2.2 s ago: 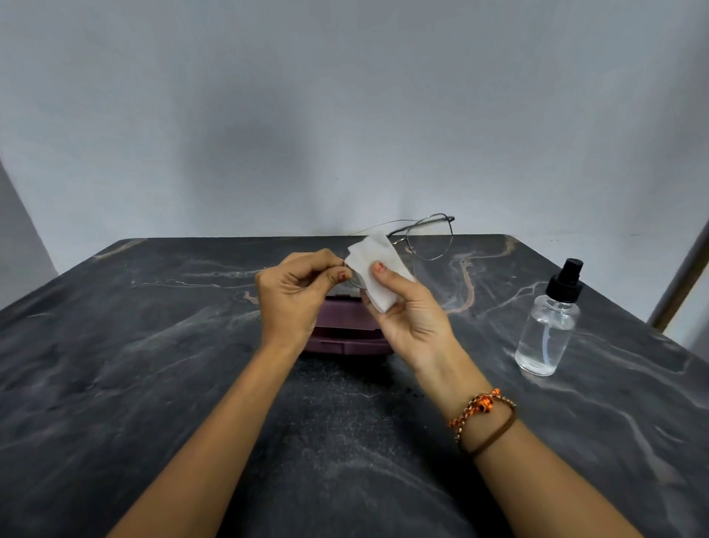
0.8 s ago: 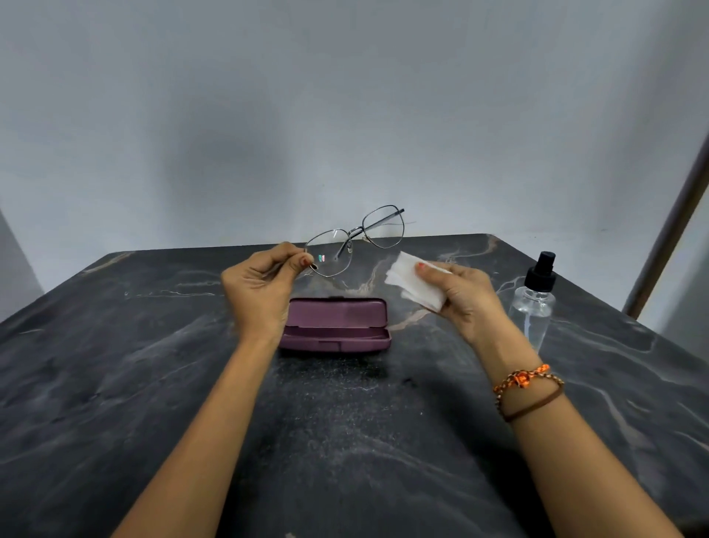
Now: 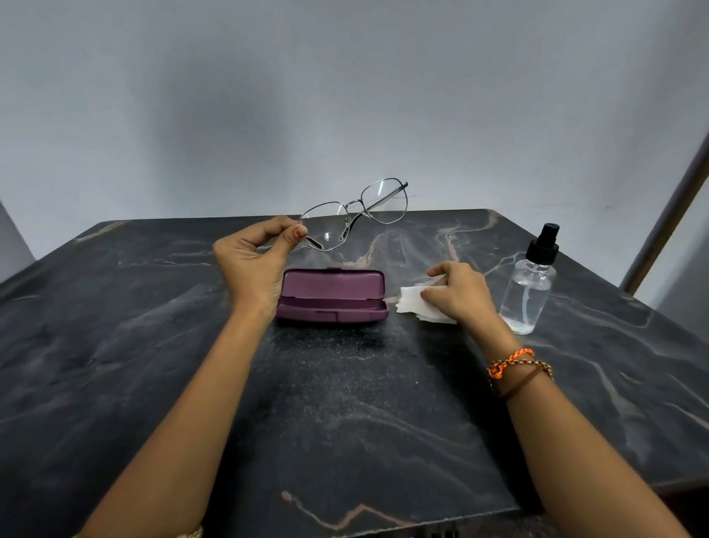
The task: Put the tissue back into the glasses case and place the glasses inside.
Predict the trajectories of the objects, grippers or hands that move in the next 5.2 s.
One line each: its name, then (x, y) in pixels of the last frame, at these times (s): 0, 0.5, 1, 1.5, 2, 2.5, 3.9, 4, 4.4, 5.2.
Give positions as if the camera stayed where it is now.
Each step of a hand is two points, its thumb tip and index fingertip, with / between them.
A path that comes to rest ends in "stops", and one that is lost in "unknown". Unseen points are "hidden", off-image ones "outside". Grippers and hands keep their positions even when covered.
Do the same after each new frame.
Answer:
metal-framed glasses: (354, 210) (357, 208) (373, 225) (374, 224) (367, 225) (361, 226) (334, 259) (337, 264) (257, 317) (229, 355)
left hand: (305, 226)/(287, 208) (309, 224)/(297, 213) (319, 235)/(314, 223) (319, 232)/(314, 219) (312, 226)/(305, 212) (307, 225)/(301, 213) (291, 253)/(286, 239) (291, 256)/(286, 242) (204, 313)/(205, 300) (186, 346)/(187, 327)
right hand: (426, 290)/(428, 271) (424, 248)/(425, 243) (445, 206)/(429, 204) (438, 204)/(422, 208) (427, 210)/(414, 214) (419, 216)/(407, 215) (384, 257)/(381, 263) (385, 260)/(384, 264) (318, 301)/(316, 309) (290, 335)/(286, 343)

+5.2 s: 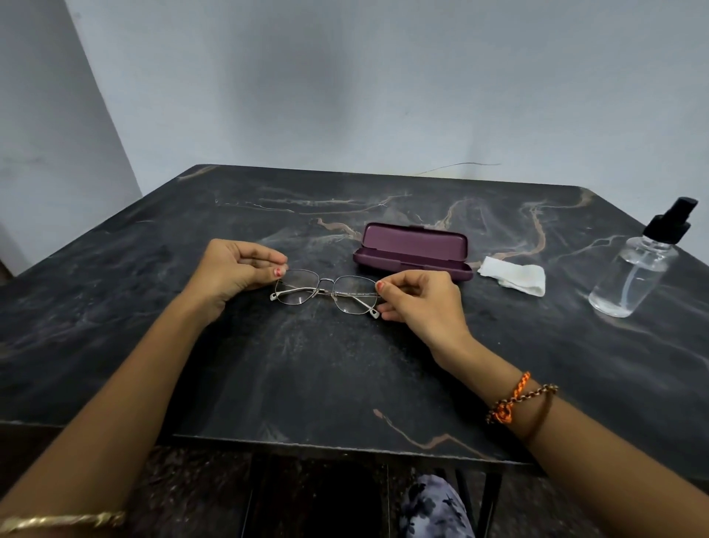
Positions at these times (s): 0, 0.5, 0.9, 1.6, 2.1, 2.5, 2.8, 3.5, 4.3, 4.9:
white tissue: (513, 275) (513, 275) (513, 275) (520, 268) (567, 184) (512, 178) (450, 197) (415, 252) (411, 262) (413, 267)
left hand: (282, 279)/(285, 261) (306, 201)/(304, 189) (484, 218)/(489, 223) (491, 214)/(490, 224) (491, 198)/(493, 216) (448, 197)/(446, 197) (400, 181)/(400, 181) (371, 236)/(372, 236) (367, 253)/(366, 253) (369, 258)/(366, 257)
right hand: (376, 281)/(374, 288) (417, 240)/(430, 218) (524, 218)/(517, 219) (518, 232)/(519, 247) (596, 147)/(581, 162) (556, 163)/(553, 159) (484, 194)/(494, 189) (450, 249)/(454, 249) (450, 264)/(451, 257) (452, 274)/(449, 261)

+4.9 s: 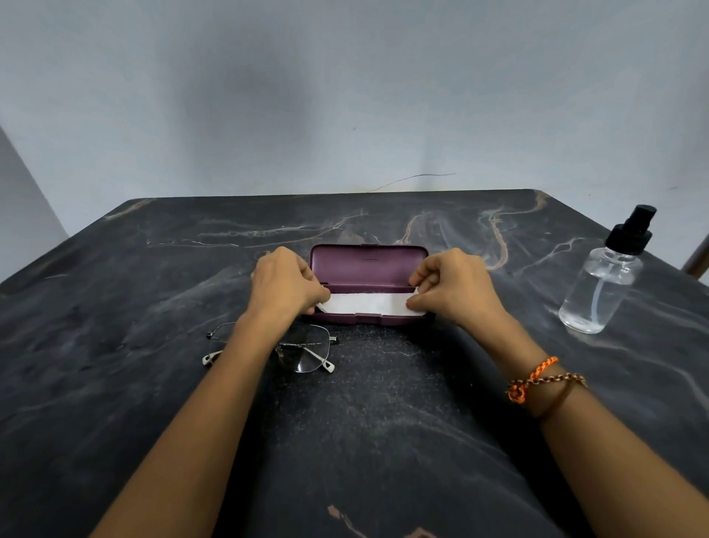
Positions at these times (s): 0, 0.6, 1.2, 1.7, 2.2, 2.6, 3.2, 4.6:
metal-framed glasses: (284, 346) (284, 346) (284, 346) (284, 346) (263, 352) (266, 355) (374, 243) (369, 288)
left hand: (322, 295)/(318, 294) (318, 302)/(301, 296) (328, 284)/(310, 292) (241, 256)/(245, 263) (221, 303)/(214, 330) (229, 307)/(221, 328) (309, 226)/(312, 231) (317, 279)/(319, 278)
right hand: (414, 303)/(410, 289) (408, 303)/(415, 287) (407, 263)/(414, 272) (398, 275)/(369, 277) (336, 311)/(336, 331) (328, 334)/(332, 345) (434, 228)/(431, 242) (416, 272)/(414, 282)

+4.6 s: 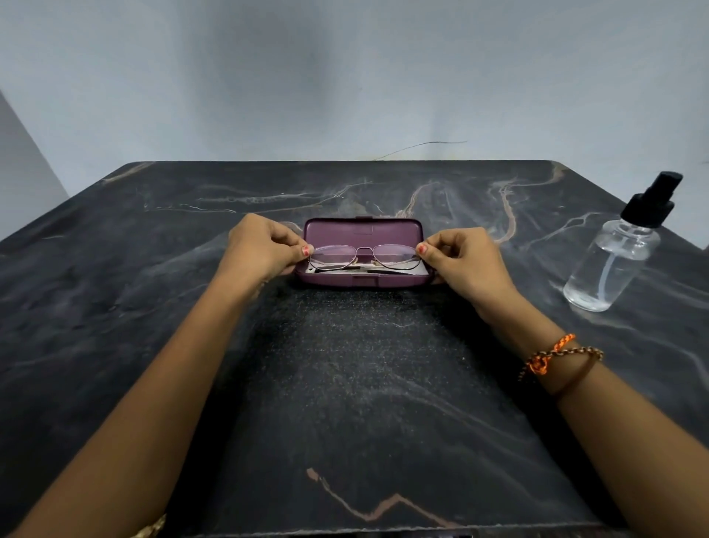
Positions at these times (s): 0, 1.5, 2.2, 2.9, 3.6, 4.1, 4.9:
purple glasses case: (363, 254) (363, 254) (362, 251) (364, 268) stops
left hand: (312, 247)/(313, 246) (313, 289)/(304, 243) (316, 294)/(307, 246) (323, 294)/(339, 242) (323, 289)/(329, 239) (323, 288)/(327, 242) (356, 276)/(326, 194)
right hand: (416, 242)/(413, 253) (429, 221)/(433, 211) (402, 292)/(410, 197) (406, 295)/(413, 254) (407, 287)/(403, 246) (407, 286)/(403, 248) (397, 267)/(417, 188)

